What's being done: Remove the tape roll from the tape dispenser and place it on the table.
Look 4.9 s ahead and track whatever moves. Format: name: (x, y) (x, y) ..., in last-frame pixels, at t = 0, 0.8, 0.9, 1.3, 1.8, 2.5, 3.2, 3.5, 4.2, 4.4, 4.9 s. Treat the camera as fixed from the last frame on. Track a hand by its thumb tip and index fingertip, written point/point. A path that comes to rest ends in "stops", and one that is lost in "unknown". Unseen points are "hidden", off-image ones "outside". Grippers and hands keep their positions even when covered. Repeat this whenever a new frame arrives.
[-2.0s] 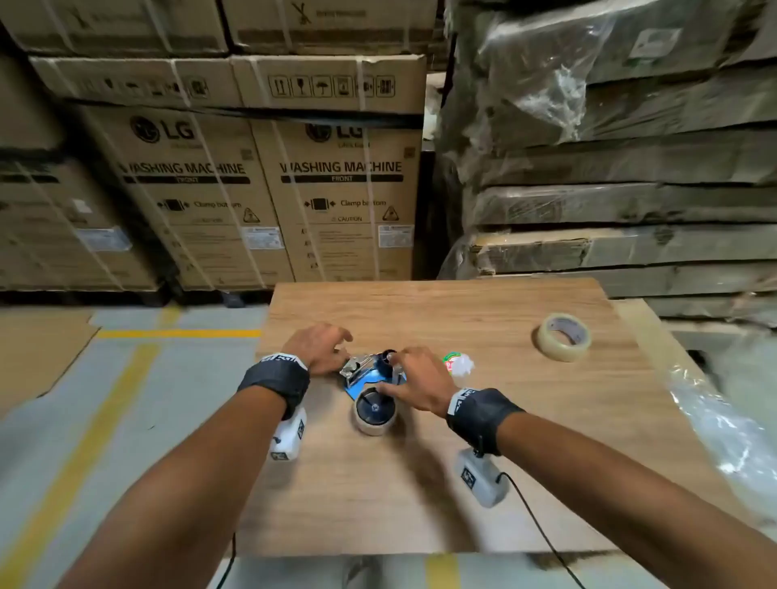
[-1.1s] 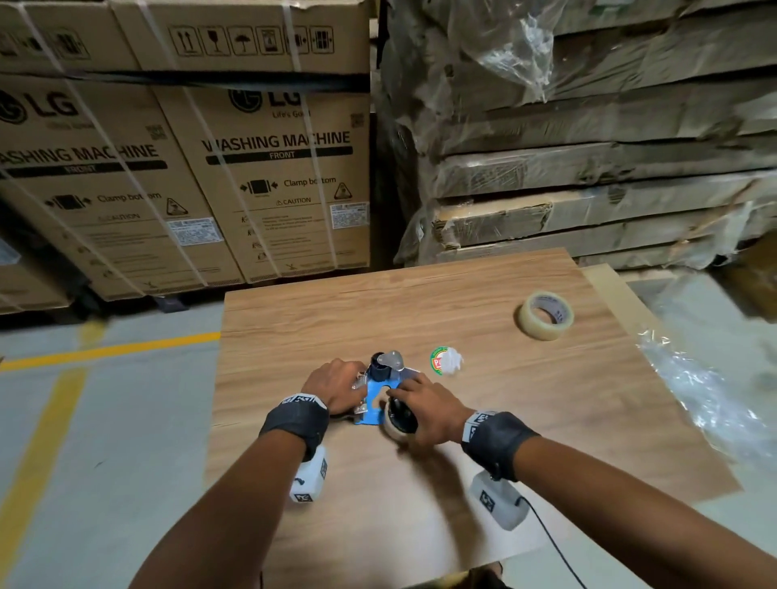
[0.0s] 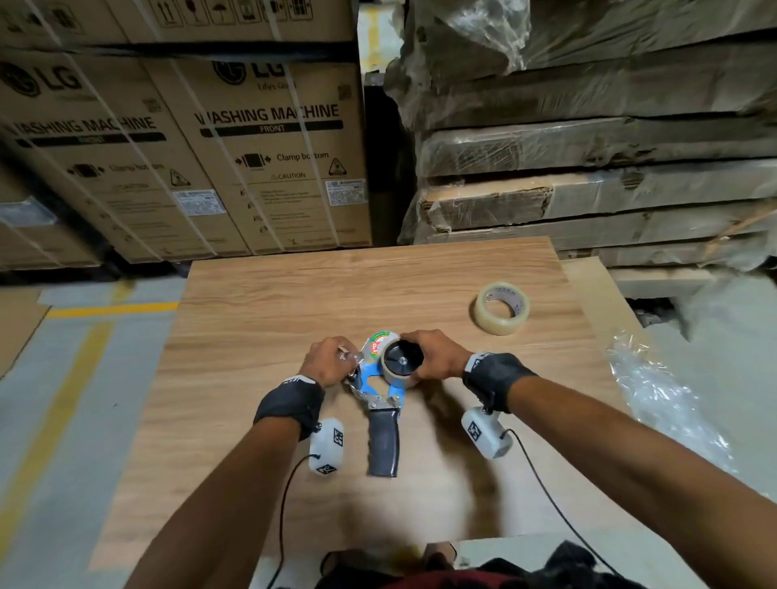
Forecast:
blue tape dispenser with black handle: (381, 396) (394, 414) (395, 413) (397, 415) (396, 418) stops
nearly empty brown tape roll: (402, 361) (406, 376) (406, 376) (407, 375) (407, 379) (408, 379) (409, 380) (410, 377) (410, 371) (413, 372) (415, 375)
left hand: (353, 360)/(356, 358) (393, 373)/(391, 363) (396, 375)/(392, 369) (395, 366)/(390, 359) (401, 369)/(400, 366) (392, 369)/(391, 361) (393, 369)/(390, 362) (396, 368)/(391, 359) (399, 410)/(399, 350) (395, 411)/(396, 346) (402, 402)/(402, 357)
right hand: (407, 385)/(402, 347) (422, 377)/(412, 351) (423, 378)/(408, 353) (417, 376)/(408, 349) (416, 374)/(411, 358) (418, 378)/(412, 358) (423, 384)/(415, 354) (419, 381)/(413, 351) (405, 401)/(412, 349) (404, 398)/(410, 363) (411, 402)/(413, 360)

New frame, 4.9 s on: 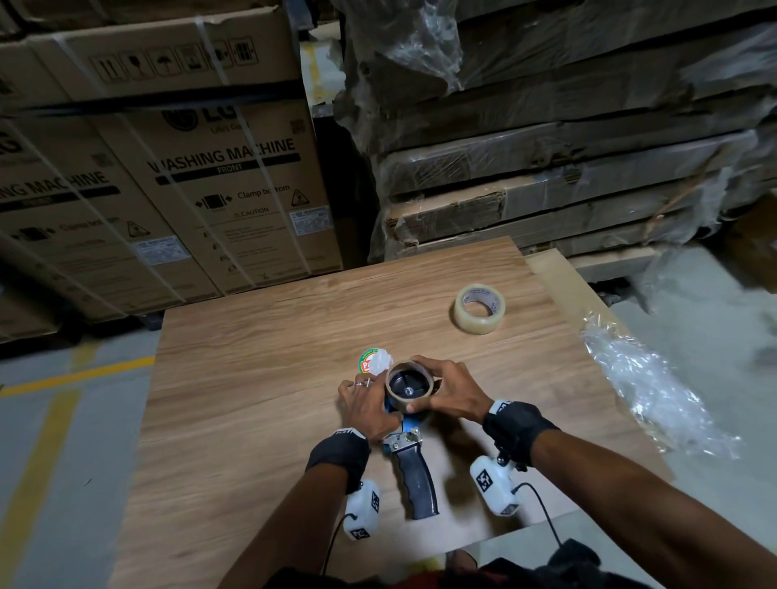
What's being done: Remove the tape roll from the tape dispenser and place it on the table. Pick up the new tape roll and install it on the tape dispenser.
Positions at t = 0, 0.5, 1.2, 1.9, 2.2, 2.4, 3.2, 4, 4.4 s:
blue tape dispenser with black handle: (403, 434) (404, 435) (404, 433) (403, 433) (400, 434) (397, 436) (387, 435) (396, 368) (411, 361)
nearly empty brown tape roll: (409, 386) (411, 387) (499, 361) (544, 363) stops
left hand: (401, 416)/(393, 371) (405, 421)/(391, 390) (417, 421)/(401, 386) (411, 410)/(393, 375) (384, 406)/(368, 378) (367, 412)/(351, 388) (341, 426)/(334, 412) (367, 363)/(373, 369) (385, 353)/(384, 363)
right hand: (410, 413)/(405, 372) (414, 416)/(411, 364) (491, 378)/(508, 346) (522, 367)/(556, 341) (443, 412)/(459, 412) (409, 464)/(430, 473) (371, 463)/(380, 468) (385, 394)/(390, 400) (400, 386)/(407, 394)

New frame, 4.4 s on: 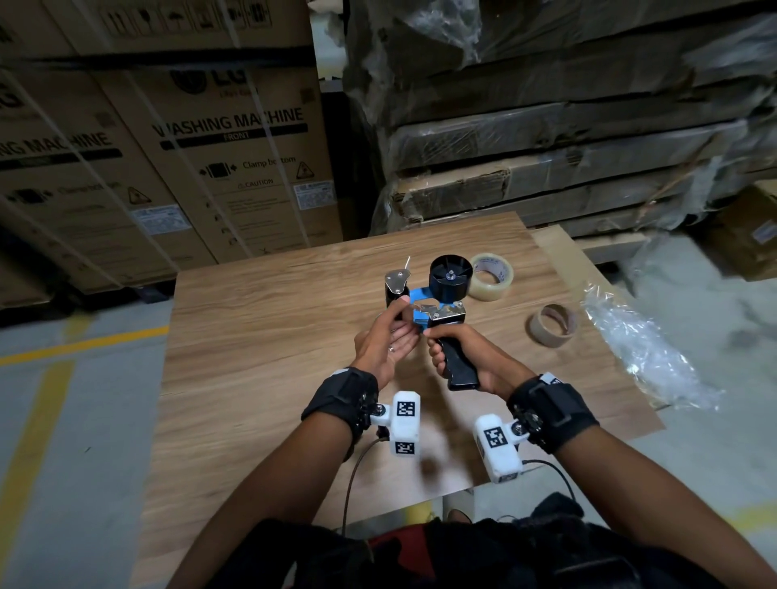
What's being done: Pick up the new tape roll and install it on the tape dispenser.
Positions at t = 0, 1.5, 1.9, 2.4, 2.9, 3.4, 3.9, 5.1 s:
blue tape dispenser with black handle: (437, 310) (426, 290) (424, 292) (414, 326) (405, 342) (407, 344) (414, 343) (414, 343)
full clear tape roll: (489, 276) (489, 276) (489, 276) (489, 276) (489, 276) (489, 276) (485, 274) (468, 279)
left hand: (412, 303)/(409, 314) (404, 291)/(403, 302) (406, 298)/(404, 312) (352, 308)/(353, 322) (351, 312)/(354, 323) (360, 304)/(367, 313) (397, 281)/(404, 288) (471, 252)/(473, 264)
right hand: (424, 334)/(432, 340) (411, 319)/(415, 320) (409, 319)/(410, 320) (409, 356)/(407, 358) (400, 369)/(400, 372) (393, 371)/(400, 379) (487, 284)/(496, 281) (489, 277)/(480, 270)

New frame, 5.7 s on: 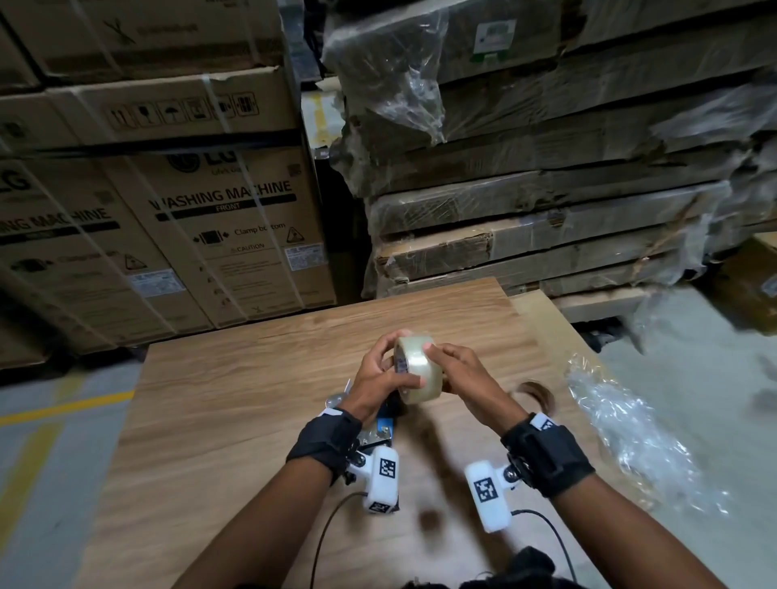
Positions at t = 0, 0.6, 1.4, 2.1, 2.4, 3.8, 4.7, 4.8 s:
full clear tape roll: (418, 368) (420, 380) (422, 386) (408, 383) (399, 378) (402, 379) (414, 384) (406, 379)
left hand: (422, 385)/(411, 339) (411, 356)/(416, 364) (419, 364)/(421, 364) (406, 367)/(408, 351) (387, 343)/(404, 360) (409, 396)/(398, 347) (428, 412)/(409, 353) (421, 404)/(403, 351)
right hand: (425, 345)/(415, 358) (417, 355)/(413, 359) (425, 356)/(422, 343) (414, 353)/(415, 341) (404, 366)/(405, 337) (400, 370)/(409, 335) (425, 337)/(423, 349) (422, 354)/(424, 345)

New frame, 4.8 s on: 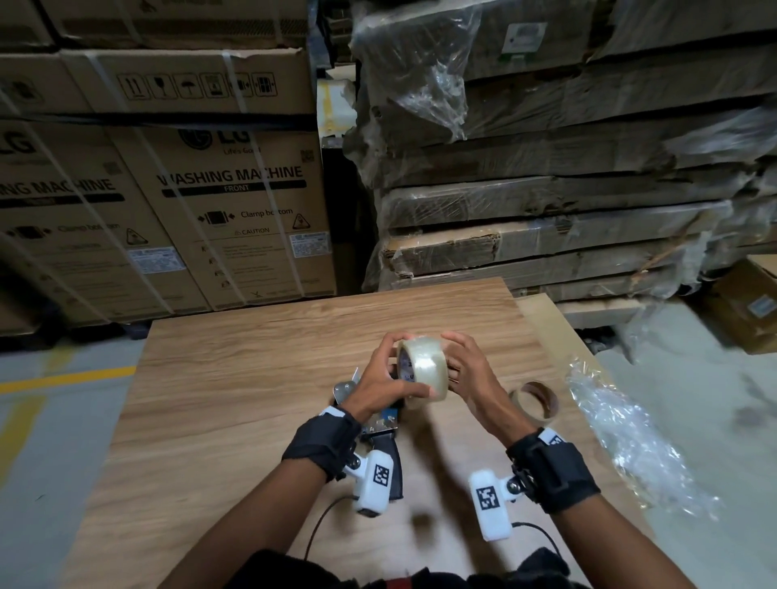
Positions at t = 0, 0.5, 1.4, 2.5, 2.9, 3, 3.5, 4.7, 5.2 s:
full clear tape roll: (422, 369) (422, 382) (410, 395) (390, 374) (393, 376) (393, 377) stops
left hand: (435, 395)/(419, 342) (412, 360)/(407, 362) (379, 366)/(386, 366) (381, 394)/(375, 353) (383, 393)/(372, 353) (387, 394)/(373, 352) (385, 395)/(374, 354) (385, 401)/(374, 362) (384, 402)/(374, 365)
right hand: (439, 346)/(439, 338) (418, 386)/(421, 345) (413, 402)/(398, 371) (388, 401)/(389, 342) (401, 401)/(401, 362) (399, 401)/(401, 361) (402, 403)/(399, 370) stops

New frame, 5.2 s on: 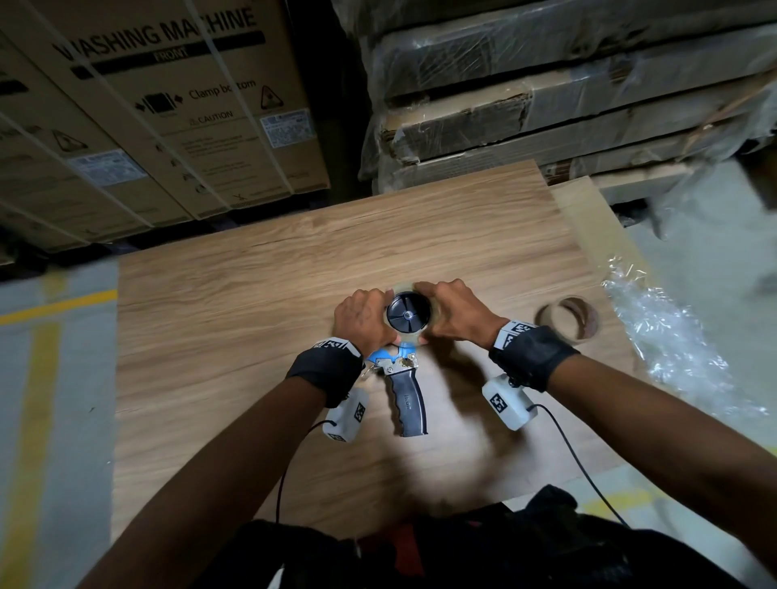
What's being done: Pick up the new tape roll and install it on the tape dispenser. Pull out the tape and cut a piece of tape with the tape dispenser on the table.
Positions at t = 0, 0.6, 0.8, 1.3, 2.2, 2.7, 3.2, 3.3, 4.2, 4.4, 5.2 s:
blue tape dispenser with black handle: (396, 358) (396, 358) (398, 358) (396, 359) (379, 364) (372, 364) (373, 365) (372, 368) stops
full clear tape roll: (409, 313) (408, 314) (409, 316) (408, 318) (392, 323) (386, 324) (385, 323) (384, 325) (382, 320) (381, 320) (377, 325)
left hand: (400, 337)/(384, 293) (400, 335)/(382, 286) (391, 348)/(379, 298) (380, 348)/(388, 309) (347, 364)/(372, 336) (315, 378)/(336, 335) (313, 366)/(333, 332) (313, 363)/(333, 327) (312, 354)/(333, 324) (311, 356)/(332, 324) (305, 353)/(323, 326)
right hand: (420, 342)/(416, 305) (422, 344)/(417, 297) (425, 345)/(426, 294) (402, 372)/(417, 389) (360, 391)/(369, 390) (362, 389)/(365, 391) (363, 388)/(378, 400) (362, 386)/(406, 400) (346, 379)/(351, 374) (344, 374)/(352, 373) (355, 396)/(381, 390)

